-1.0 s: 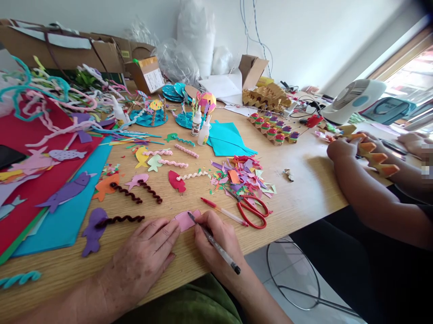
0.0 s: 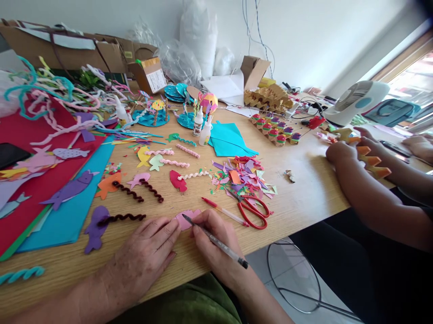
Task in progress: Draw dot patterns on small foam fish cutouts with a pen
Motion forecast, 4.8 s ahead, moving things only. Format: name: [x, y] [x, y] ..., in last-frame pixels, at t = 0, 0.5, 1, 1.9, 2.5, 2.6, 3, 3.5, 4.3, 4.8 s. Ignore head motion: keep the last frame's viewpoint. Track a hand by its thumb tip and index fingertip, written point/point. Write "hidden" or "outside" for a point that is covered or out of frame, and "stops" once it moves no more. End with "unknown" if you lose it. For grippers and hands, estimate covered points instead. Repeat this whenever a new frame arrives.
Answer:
right hand: [198, 227]/[192, 229] [189, 230]/[184, 231] [189, 229]/[184, 230] stops

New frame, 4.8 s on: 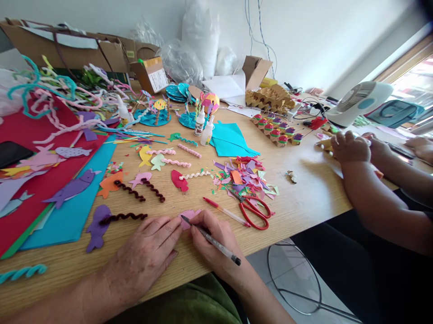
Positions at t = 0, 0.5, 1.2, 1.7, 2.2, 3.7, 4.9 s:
black pen with clear barrel: [210, 239] [211, 239] [212, 238] [213, 239] [213, 238] [214, 237] [218, 234]
right hand: [193, 228]/[189, 230] [194, 227]/[189, 230] [195, 226]/[191, 229] [196, 226]/[192, 228] [196, 227]/[191, 227] [198, 226]/[193, 226] [201, 224]/[196, 223]

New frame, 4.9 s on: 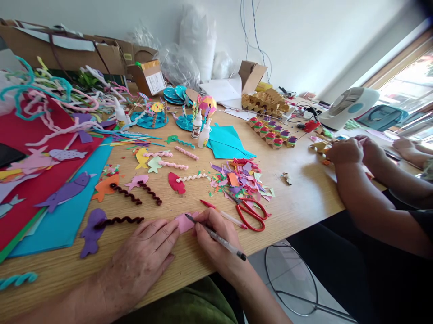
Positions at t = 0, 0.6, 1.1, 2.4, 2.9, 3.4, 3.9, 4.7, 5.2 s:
black pen with clear barrel: [215, 237] [213, 238] [213, 239] [214, 239] [215, 239] [220, 235] [222, 247] [219, 255] [217, 255]
right hand: [198, 226]/[193, 226] [196, 227]/[192, 228] [196, 228]/[191, 229] [199, 227]/[194, 226] [199, 226]/[194, 227] [203, 226]/[198, 225] [201, 237]/[199, 239] [198, 245]/[197, 250] [196, 245]/[195, 250]

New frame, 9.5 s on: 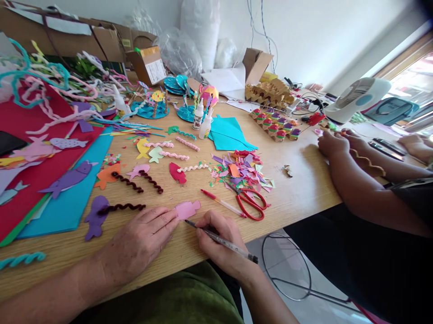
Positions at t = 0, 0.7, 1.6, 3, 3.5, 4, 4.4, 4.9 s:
black pen with clear barrel: [221, 240] [221, 240] [223, 240] [217, 231] [217, 236] [226, 226] [228, 225] [214, 227]
right hand: [200, 230]/[200, 236] [201, 231]/[200, 234] [204, 230]/[201, 234] [196, 223]/[192, 223] [196, 225]/[193, 225] [205, 222]/[203, 222] [206, 215]/[203, 217] [196, 218]/[189, 221]

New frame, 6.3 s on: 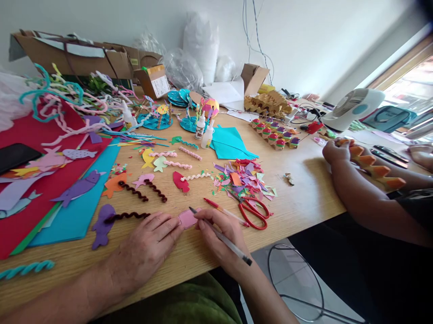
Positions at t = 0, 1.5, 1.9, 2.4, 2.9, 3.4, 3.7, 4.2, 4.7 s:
black pen with clear barrel: [221, 236] [213, 232] stops

